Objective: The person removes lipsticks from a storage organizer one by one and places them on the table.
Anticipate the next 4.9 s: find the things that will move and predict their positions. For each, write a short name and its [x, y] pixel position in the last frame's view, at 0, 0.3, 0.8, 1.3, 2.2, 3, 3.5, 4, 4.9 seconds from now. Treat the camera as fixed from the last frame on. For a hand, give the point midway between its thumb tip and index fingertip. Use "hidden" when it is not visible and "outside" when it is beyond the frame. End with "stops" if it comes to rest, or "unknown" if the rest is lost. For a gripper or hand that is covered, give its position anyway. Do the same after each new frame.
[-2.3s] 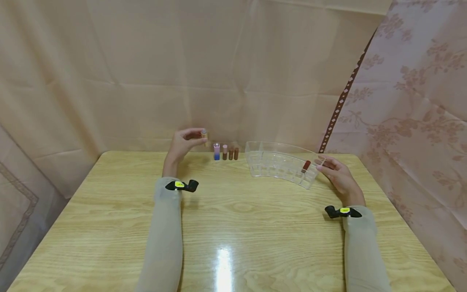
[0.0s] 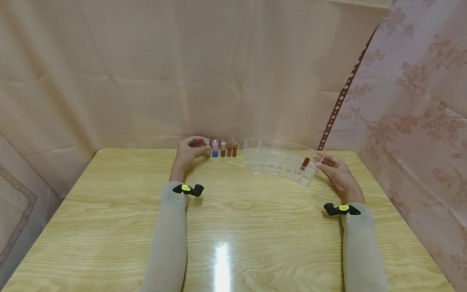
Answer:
left hand: [208, 144] [208, 144] [207, 145] [206, 145] [207, 145] [207, 145] [208, 145] [208, 142] [216, 123]

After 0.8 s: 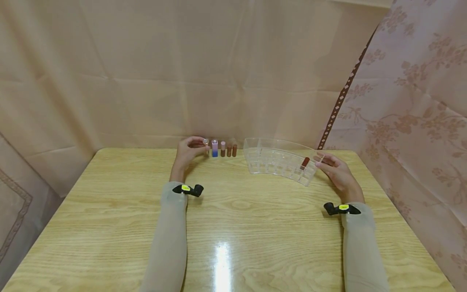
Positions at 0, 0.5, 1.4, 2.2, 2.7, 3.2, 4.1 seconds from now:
left hand: [207, 145] [206, 145] [207, 145] [207, 145] [208, 145] [208, 142] [216, 123]

